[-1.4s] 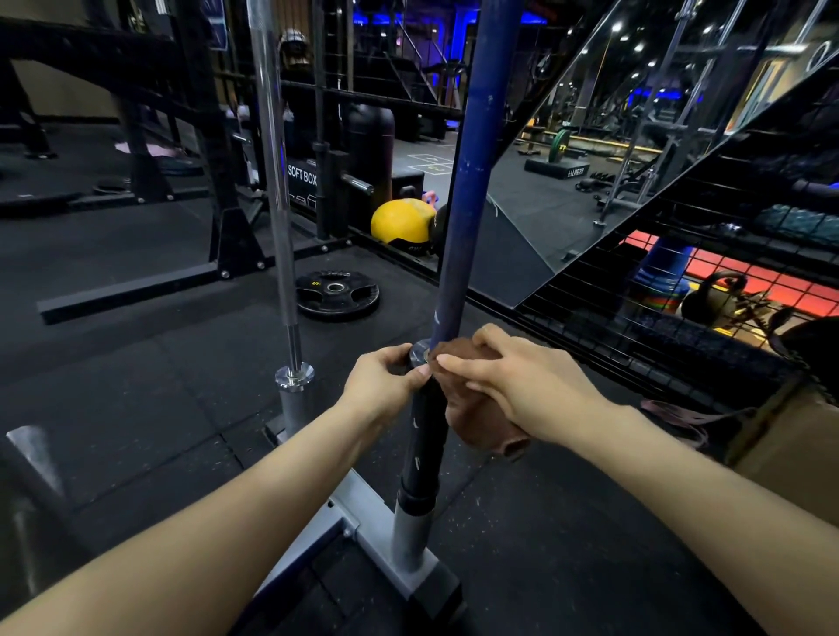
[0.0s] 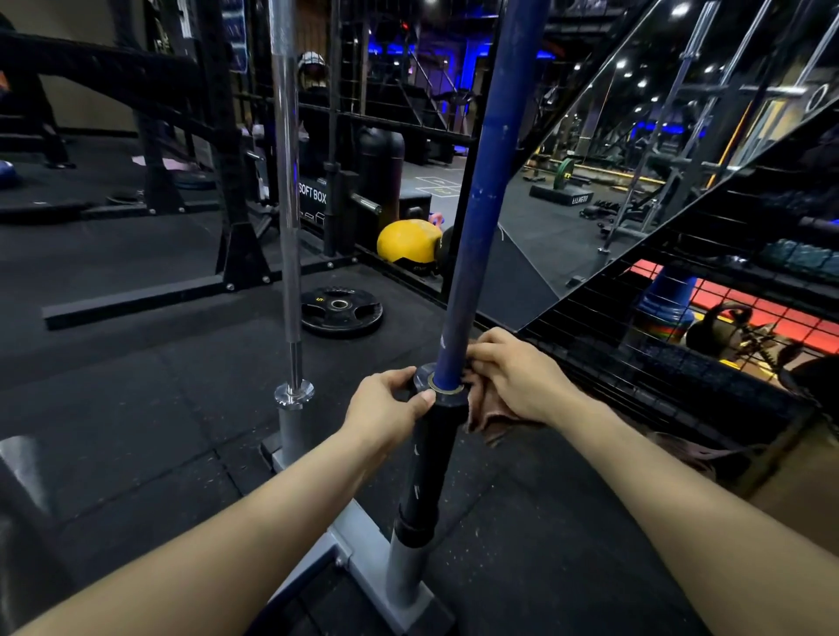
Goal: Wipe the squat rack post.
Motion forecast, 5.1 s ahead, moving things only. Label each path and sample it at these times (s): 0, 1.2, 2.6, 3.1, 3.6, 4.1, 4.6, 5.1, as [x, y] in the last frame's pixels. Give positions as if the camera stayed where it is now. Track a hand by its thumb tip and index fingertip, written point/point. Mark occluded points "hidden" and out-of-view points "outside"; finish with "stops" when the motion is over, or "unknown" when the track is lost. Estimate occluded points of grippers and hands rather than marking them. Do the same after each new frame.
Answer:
brown cleaning cloth: [488, 409] [430, 425] [418, 432] [415, 437] [410, 424] [405, 424] [393, 427] [388, 422]
left hand: [431, 390]/[414, 365] [418, 374]/[429, 380] [428, 416]/[440, 375] [451, 394]/[444, 357] [439, 367]/[447, 357] [438, 366]/[443, 362] [422, 382]/[432, 375] [424, 372]/[433, 365]
right hand: [471, 358]/[448, 355] [435, 376]/[415, 359] [469, 375]/[466, 356] [453, 374]/[457, 387] [479, 347]/[472, 386] [460, 391]/[458, 364] [463, 392]/[462, 363] [469, 378]/[458, 363]

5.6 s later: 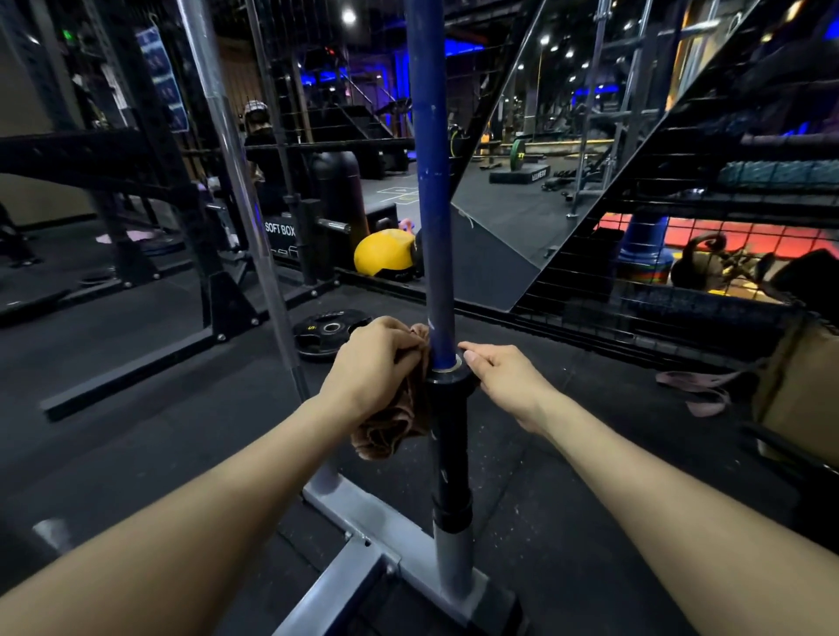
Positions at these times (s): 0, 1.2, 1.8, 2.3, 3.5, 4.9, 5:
brown cleaning cloth: [399, 413] [459, 488] [453, 514] [455, 531] [453, 476] [460, 540] [458, 521]
left hand: [422, 350]/[432, 345] [435, 448]/[432, 442] [440, 474]/[424, 448] [441, 486]/[433, 467] [433, 449]/[428, 434] [443, 503]/[432, 485] [439, 481]/[429, 466]
right hand: [464, 350]/[454, 342] [469, 400]/[457, 412] [452, 412]/[441, 401] [451, 412]/[441, 404] [452, 412]/[448, 410] [452, 408]/[452, 424] [452, 408]/[453, 423]

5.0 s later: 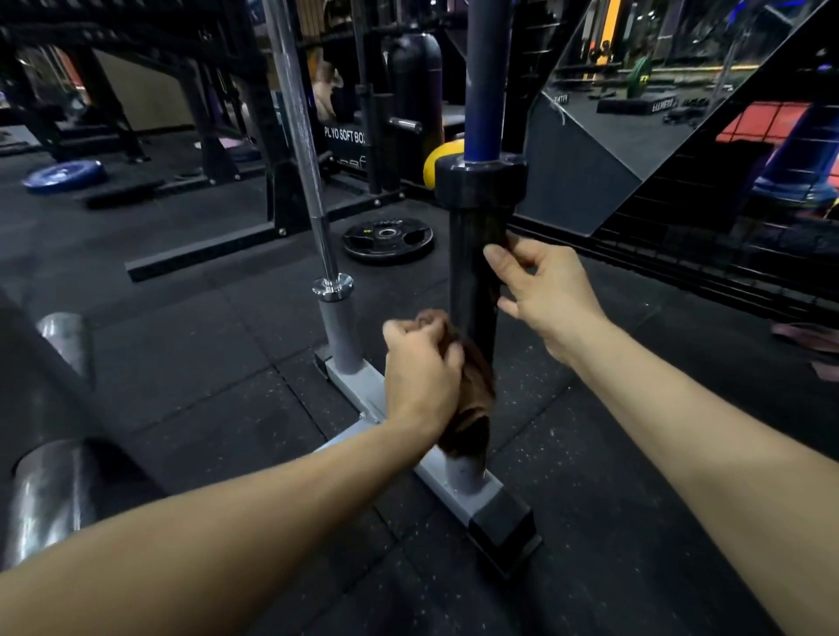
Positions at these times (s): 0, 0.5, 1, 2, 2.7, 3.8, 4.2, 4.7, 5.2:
brown cleaning cloth: [469, 391] [458, 448] [486, 420] [477, 356] [502, 444] [489, 331] [496, 339] [507, 382] [506, 446]
left hand: [453, 338]/[446, 325] [460, 403]/[452, 389] [440, 353]/[464, 343] [408, 322]/[416, 326] [420, 334]/[427, 337] [443, 278]/[458, 265] [433, 313]/[444, 310] [448, 360]/[452, 351] [454, 374]/[458, 357]
right hand: [482, 239]/[479, 257] [484, 252]/[478, 251] [436, 378]/[452, 312] [461, 318]/[461, 276] [472, 395]/[460, 365] [486, 303]/[513, 243] [487, 308]/[517, 247] [486, 356]/[493, 301] [496, 408]/[484, 370]

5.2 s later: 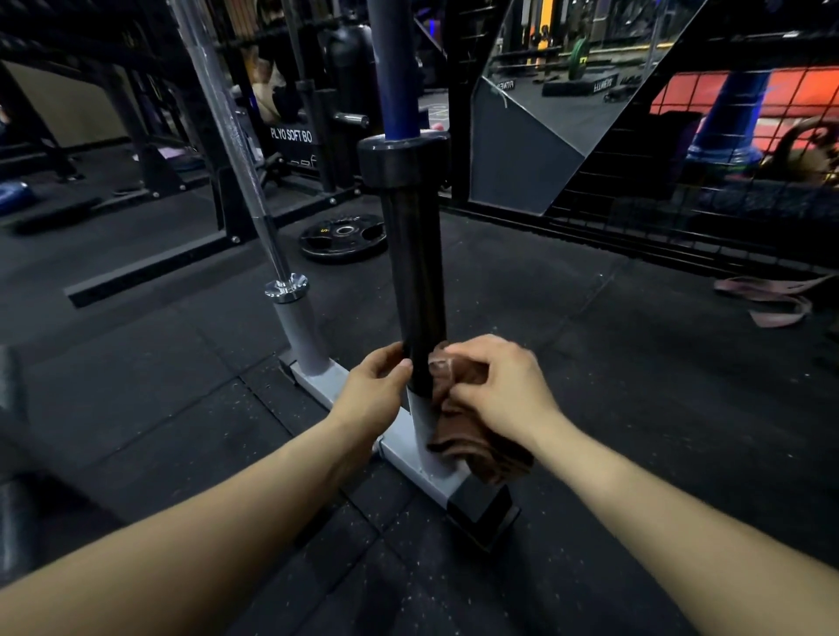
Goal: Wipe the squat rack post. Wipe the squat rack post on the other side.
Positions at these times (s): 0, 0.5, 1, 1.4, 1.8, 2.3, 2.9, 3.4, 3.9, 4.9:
brown cleaning cloth: [467, 422] [471, 391] [484, 416] [626, 281] hidden hidden hidden outside outside hidden
left hand: [409, 358]/[413, 341] [405, 370]/[405, 346] [425, 370]/[416, 354] [504, 247]/[486, 263] outside unknown
right hand: [454, 386]/[439, 351] [461, 351]/[453, 314] [476, 378]/[456, 340] [603, 235]/[590, 184] unknown

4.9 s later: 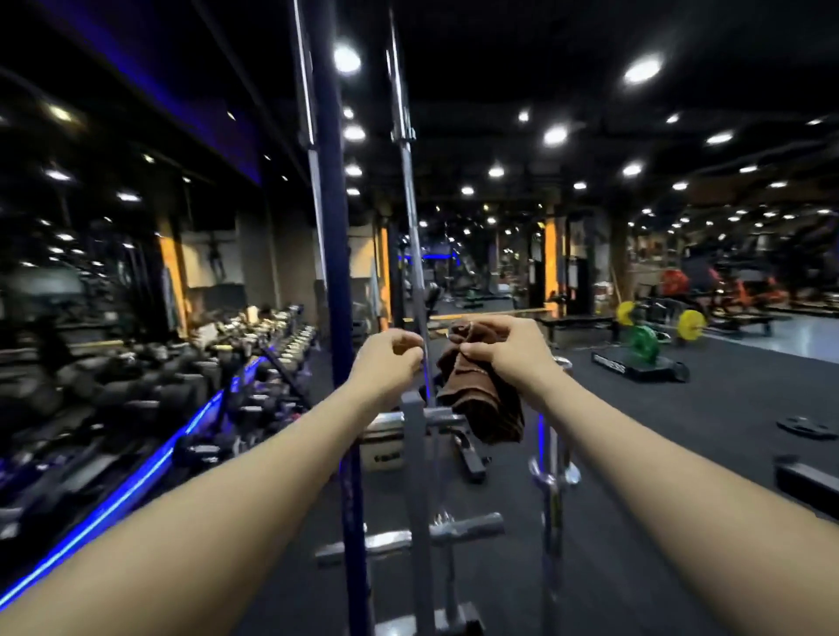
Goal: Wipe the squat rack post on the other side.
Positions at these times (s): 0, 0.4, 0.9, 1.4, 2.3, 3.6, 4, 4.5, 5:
brown cleaning cloth: [477, 388] [424, 163] outside outside outside outside [273, 14] [279, 22] [286, 31]
left hand: [418, 350]/[426, 343] [379, 123]/[396, 108] outside outside [282, 19]/outside [281, 84]/[279, 23] [280, 84]/outside [282, 84]/[255, 2] [283, 85]/[262, 6]
right hand: [460, 355]/[462, 329] [411, 123]/[416, 100] outside outside outside outside outside outside outside

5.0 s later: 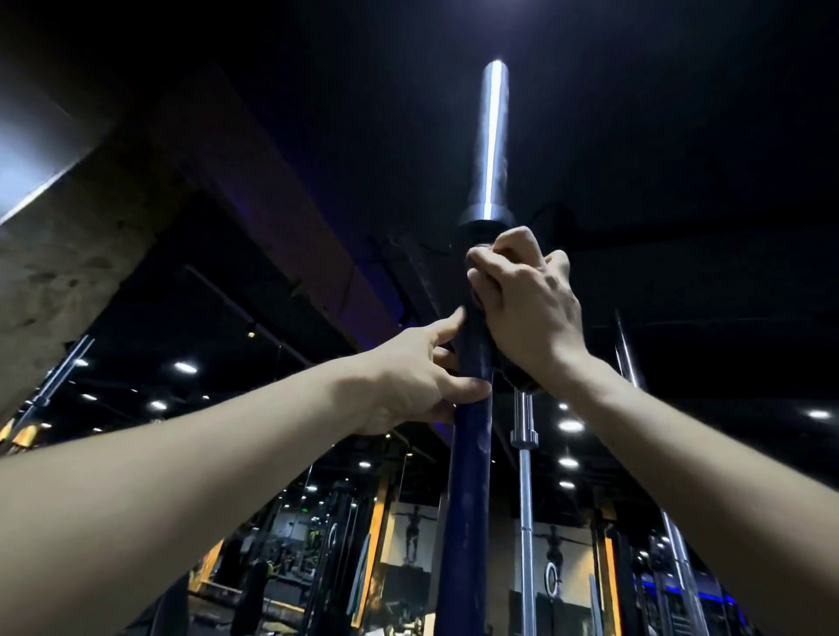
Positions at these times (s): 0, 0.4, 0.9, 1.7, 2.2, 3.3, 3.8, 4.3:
brown cleaning cloth: [503, 328] [509, 337] [511, 342] [519, 375] [523, 391] [515, 427] [519, 440] [519, 452]
left hand: [490, 388]/[479, 306] [489, 388]/[476, 307] [488, 392]/[482, 317] [484, 470]/[472, 374] [485, 472]/[476, 381] [489, 467]/[477, 387] [490, 467]/[484, 389] [493, 465]/[486, 394]
right hand: [471, 264]/[470, 262] [470, 243]/[468, 248] [464, 244]/[466, 252] [468, 284]/[473, 269] [466, 299]/[468, 288] [464, 337]/[464, 324] [468, 335]/[465, 320] [466, 342]/[465, 330]

